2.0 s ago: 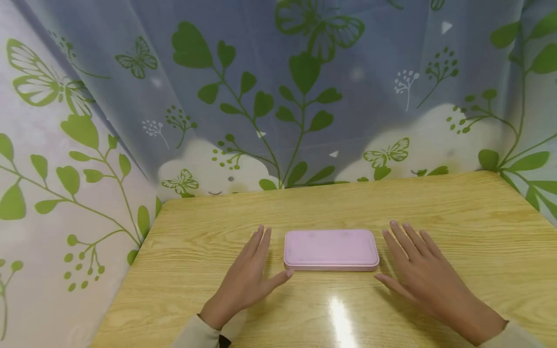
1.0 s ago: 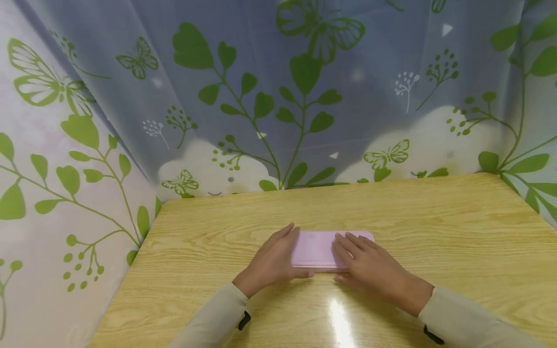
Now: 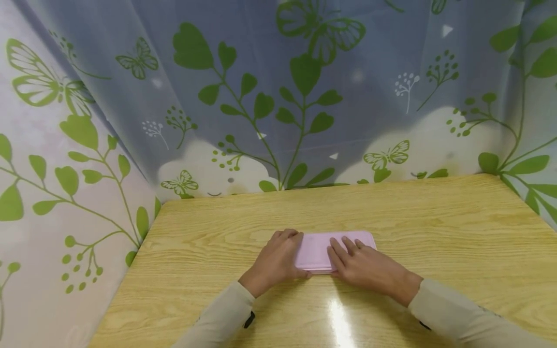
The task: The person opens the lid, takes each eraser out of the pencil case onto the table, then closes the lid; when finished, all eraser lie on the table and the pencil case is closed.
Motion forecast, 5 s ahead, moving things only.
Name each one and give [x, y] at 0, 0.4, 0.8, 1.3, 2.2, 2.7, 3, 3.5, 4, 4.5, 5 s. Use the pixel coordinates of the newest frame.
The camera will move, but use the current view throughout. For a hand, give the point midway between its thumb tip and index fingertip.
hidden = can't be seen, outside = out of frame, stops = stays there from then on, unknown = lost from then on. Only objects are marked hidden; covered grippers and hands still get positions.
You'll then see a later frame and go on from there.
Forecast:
pink pencil case: [327, 251] [327, 252] [327, 252] [327, 252] [328, 252] [330, 251] [331, 251] [331, 251] [331, 247] [331, 242] [330, 239]
left hand: [305, 251] [305, 250] [305, 251] [305, 251] [305, 249] [303, 244] [297, 240] [290, 230] [291, 227] stops
right hand: [328, 256] [328, 255] [328, 255] [328, 255] [334, 253] [351, 243] [357, 239] [356, 227] [368, 222] [360, 227] [345, 239]

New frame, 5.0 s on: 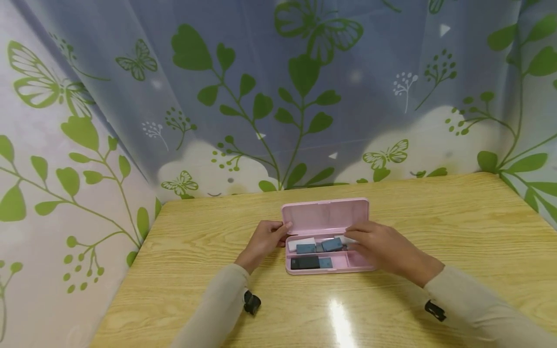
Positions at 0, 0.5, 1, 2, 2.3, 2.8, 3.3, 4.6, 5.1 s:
blue eraser: [332, 245] [329, 245] [330, 245] [369, 236] [383, 233] [390, 234] [391, 234] hidden hidden
right hand: [345, 238] [335, 241] [336, 240] [371, 234] [385, 230] [389, 230] [391, 232] [360, 240] [359, 242]

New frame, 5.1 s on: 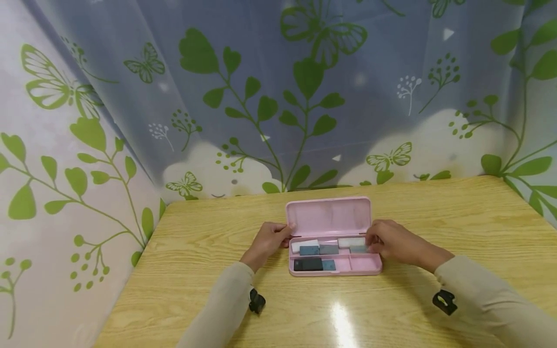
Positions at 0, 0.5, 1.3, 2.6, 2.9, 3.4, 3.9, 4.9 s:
pale gray-green eraser: [358, 248] [358, 248] [359, 252] [347, 250] [347, 250] [345, 250] [345, 249] [382, 236]
right hand: [363, 244] [362, 246] [364, 248] [354, 246] [352, 246] [349, 245] [349, 245] [385, 230]

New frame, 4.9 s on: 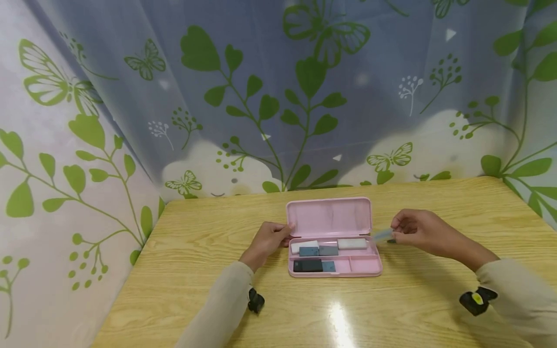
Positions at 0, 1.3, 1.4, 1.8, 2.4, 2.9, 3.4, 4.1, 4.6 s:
pale gray-green eraser: [383, 236] [423, 233] stops
right hand: [386, 231] [423, 227] [424, 227] [427, 227] [411, 229] [383, 236] [362, 241] [359, 244] [357, 245]

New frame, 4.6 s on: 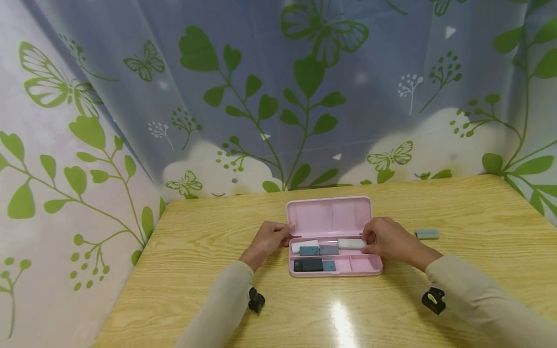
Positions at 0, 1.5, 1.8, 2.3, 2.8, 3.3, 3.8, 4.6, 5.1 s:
long white eraser: [352, 244] [376, 238] [391, 241] [411, 248] [412, 254] [412, 256] [409, 257] hidden hidden
right hand: [358, 245] [383, 240] [397, 244] [415, 250] [418, 257] [417, 258] [399, 249] [347, 243] [338, 245]

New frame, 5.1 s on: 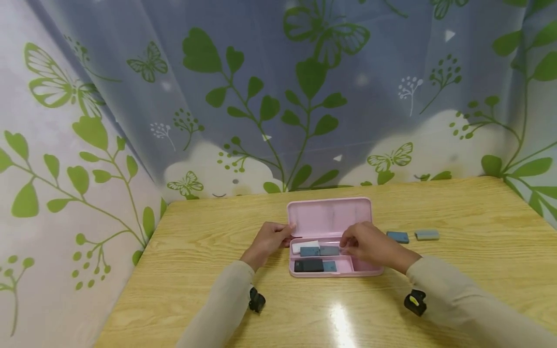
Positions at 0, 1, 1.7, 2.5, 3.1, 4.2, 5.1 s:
dark gray eraser: [330, 250] [330, 250] [329, 250] [334, 248] [354, 241] [400, 224] [400, 224]
right hand: [339, 246] [336, 246] [333, 247] [338, 243] [358, 240] [400, 224] [397, 219]

